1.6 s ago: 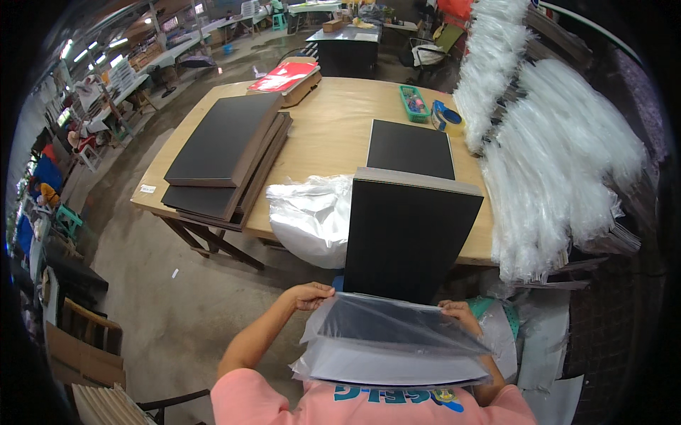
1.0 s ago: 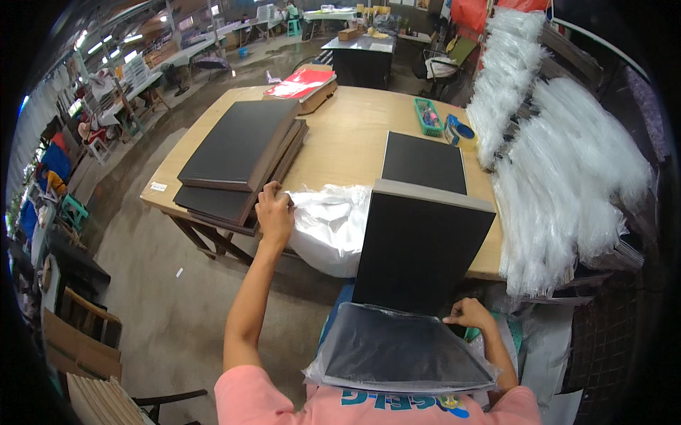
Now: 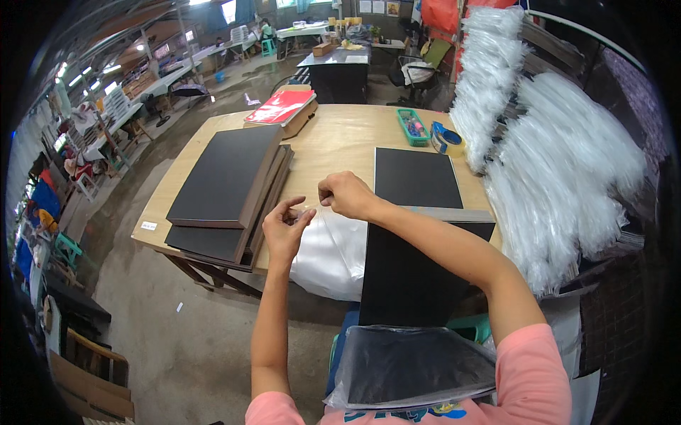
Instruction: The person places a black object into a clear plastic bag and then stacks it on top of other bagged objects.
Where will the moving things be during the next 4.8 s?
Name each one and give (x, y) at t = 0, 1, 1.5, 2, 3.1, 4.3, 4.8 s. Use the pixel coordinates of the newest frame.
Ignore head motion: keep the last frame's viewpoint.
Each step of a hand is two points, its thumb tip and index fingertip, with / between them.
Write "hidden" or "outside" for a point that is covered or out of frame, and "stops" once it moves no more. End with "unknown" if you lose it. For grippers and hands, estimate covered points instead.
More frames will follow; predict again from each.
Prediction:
black and white board: (415, 276) (415, 276) (415, 276) (415, 276) (445, 364) (421, 364) (421, 364)
clear plastic bag: (328, 250) (328, 366) (406, 348) (417, 330) (440, 360) (421, 364) (421, 364)
left hand: (315, 213)/(302, 198) (242, 324)/(275, 334) (329, 309)/(362, 312) (345, 301)/(353, 287) (357, 339)/(362, 339) (285, 238)/(278, 231) (304, 213)/(298, 213)
right hand: (328, 202)/(327, 199) (425, 373)/(411, 370) (507, 331)/(480, 350) (491, 339)/(477, 338) (526, 349)/(512, 352) (449, 335)/(452, 332) (418, 266)/(416, 254)

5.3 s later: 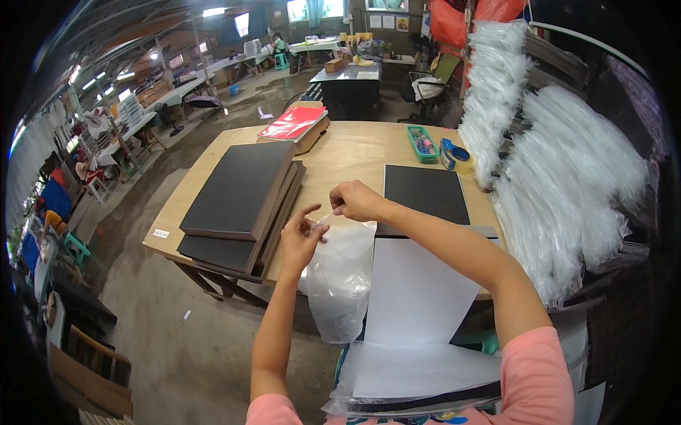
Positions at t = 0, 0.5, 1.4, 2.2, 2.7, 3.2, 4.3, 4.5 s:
black and white board: (417, 291) (417, 291) (430, 299) (417, 369) (428, 372) stops
clear plastic bag: (340, 276) (331, 341) (448, 278) (417, 369) (428, 372) stops
clear plastic bag: hidden hidden hidden hidden (341, 275) (340, 267) (335, 356) (356, 332)
left hand: (328, 223)/(319, 212) (291, 326)/(321, 331) (376, 272)/(380, 259) (326, 320)/(322, 322) (320, 243)/(323, 238) (324, 217)/(317, 214) (284, 338)/(309, 337) (309, 345)/(323, 339)
right hand: (338, 213)/(338, 209) (397, 345)/(384, 345) (514, 255)/(510, 254) (448, 344)/(450, 346) (444, 323)/(452, 311) (335, 219)/(332, 206) (402, 361)/(395, 362) (464, 355)/(449, 357)

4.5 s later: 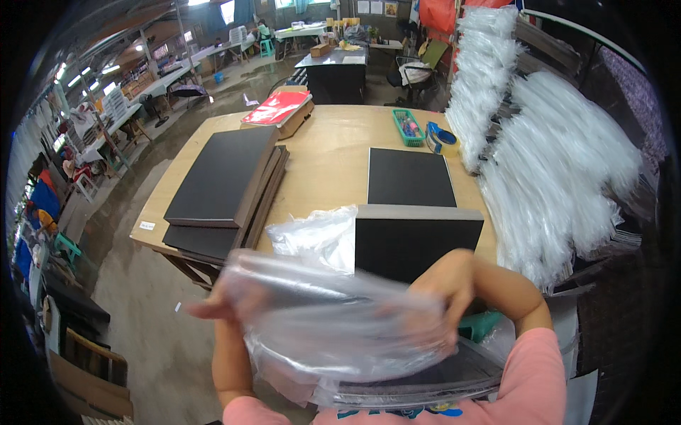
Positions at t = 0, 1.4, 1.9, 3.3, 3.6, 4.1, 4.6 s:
black and white board: (413, 253) (425, 308) (408, 344) (415, 359) stops
clear plastic bag: (340, 319) (424, 298) (408, 342) (415, 359) stops
clear plastic bag: hidden hidden hidden (316, 251) (310, 254) (415, 324) (477, 341)
left hand: (294, 333)/(309, 326) (357, 290)/(359, 294) (340, 325)/(342, 329) (307, 212)/(303, 211) (313, 269)/(320, 280) (339, 330)/(356, 324) (303, 279)/(347, 284)
right hand: (452, 341)/(437, 343) (500, 288)/(495, 285) (448, 332)/(445, 333) (320, 196)/(319, 194) (299, 252)/(305, 249) (474, 320)/(466, 326) (500, 328)/(481, 326)

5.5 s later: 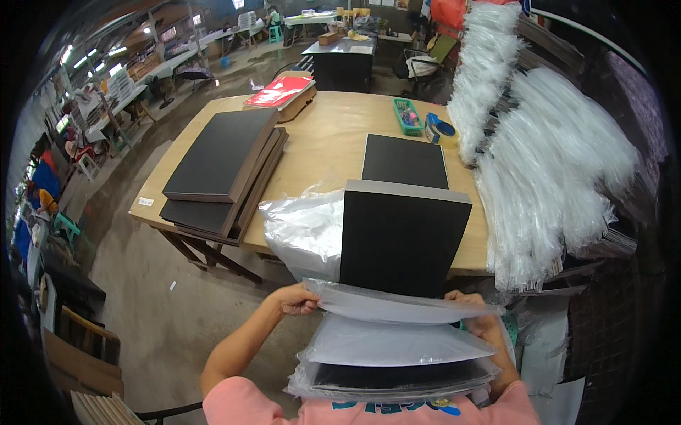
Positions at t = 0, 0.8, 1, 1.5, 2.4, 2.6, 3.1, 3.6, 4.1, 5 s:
black and white board: (396, 304) (392, 342) stops
clear plastic bag: (396, 303) (392, 342) stops
black and white board: (400, 244) (400, 244) (400, 244) (400, 244) (400, 244) (400, 244) (400, 244) (400, 244) (401, 270) (407, 321)
clear plastic bag: hidden (306, 236) (307, 234) (298, 236) (310, 304) (308, 336) (416, 288) (384, 287) (408, 242) (407, 322)
left hand: (322, 294)/(326, 295) (278, 206)/(271, 211) (283, 197)/(270, 200) (278, 212)/(263, 199) (305, 337)/(321, 336) (224, 331)/(252, 349) (341, 309)/(351, 315) (270, 249)/(330, 241) (343, 240)/(342, 241) (266, 259)/(257, 252)
right hand: (461, 310)/(454, 311) (442, 315)/(443, 300) (381, 251)/(375, 229) (290, 197)/(291, 194) (358, 328)/(345, 320) (387, 347)/(373, 342) (498, 302)/(469, 319) (464, 327)/(444, 316) (482, 227)/(479, 223) (435, 321)/(431, 319)

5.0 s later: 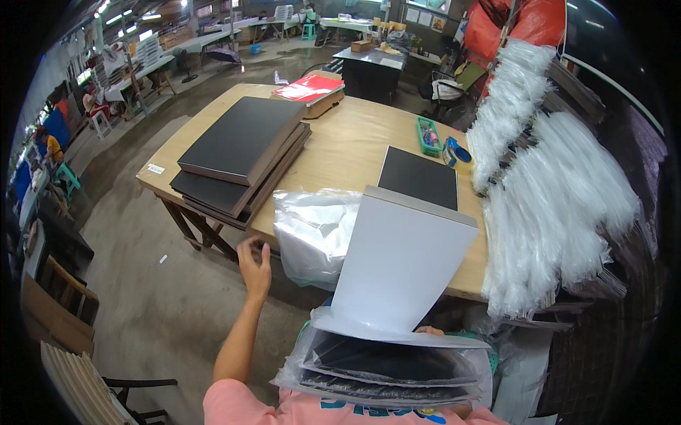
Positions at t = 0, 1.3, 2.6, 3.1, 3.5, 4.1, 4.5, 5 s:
black and white board: (396, 331) (386, 342) (369, 348) stops
clear plastic bag: (396, 331) (385, 343) (369, 348) stops
clear plastic bag: hidden hidden hidden (317, 231) (321, 223) (305, 259) (358, 300) (410, 302)
left hand: (268, 248)/(260, 240) (333, 364)/(341, 357) (298, 255)/(293, 248) (301, 187)/(301, 183) (314, 173)/(306, 182) (287, 266)/(295, 281) (261, 291)/(287, 292) (341, 275)/(361, 286)
right hand: (423, 335)/(419, 333) (445, 374)/(439, 368) (432, 330)/(439, 315) (369, 211)/(367, 198) (327, 179)/(329, 173) (310, 258)/(302, 258) (431, 302)/(421, 316) (482, 305)/(460, 318)

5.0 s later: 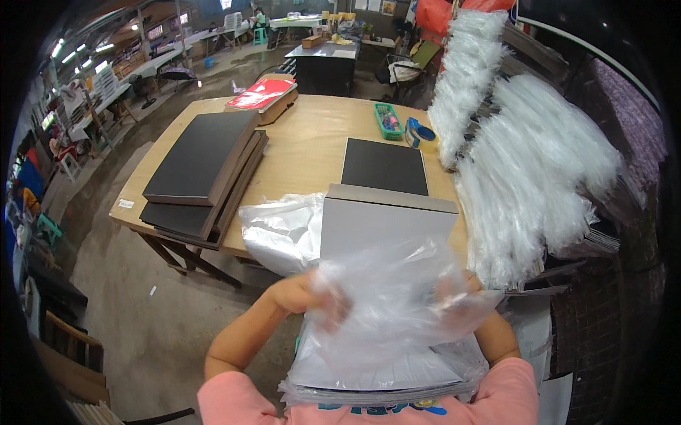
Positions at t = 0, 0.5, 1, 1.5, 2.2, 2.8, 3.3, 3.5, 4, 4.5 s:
black and white board: (385, 234) (379, 259) (383, 304) (373, 349) (367, 341) stops
clear plastic bag: (392, 297) (389, 232) (383, 302) (373, 349) (367, 341) stops
clear plastic bag: hidden hidden hidden hidden (291, 232) (291, 226) (290, 229) (269, 263) (366, 327) (368, 296)
left hand: (315, 283)/(338, 290) (324, 225)/(329, 203) (312, 284)/(315, 292) (269, 265)/(262, 262) (286, 184)/(279, 184) (277, 203)/(273, 190) (289, 243)/(294, 251) (246, 273)/(254, 278) (278, 331)/(304, 327) (242, 249)/(298, 246)
right hand: (469, 289)/(448, 305) (463, 235)/(460, 224) (445, 309)/(437, 309) (409, 318)/(410, 321) (335, 210)/(336, 198) (298, 176)/(298, 175) (287, 193)/(286, 189) (277, 275)/(278, 271) (419, 335)/(407, 337) (478, 332)/(443, 336)

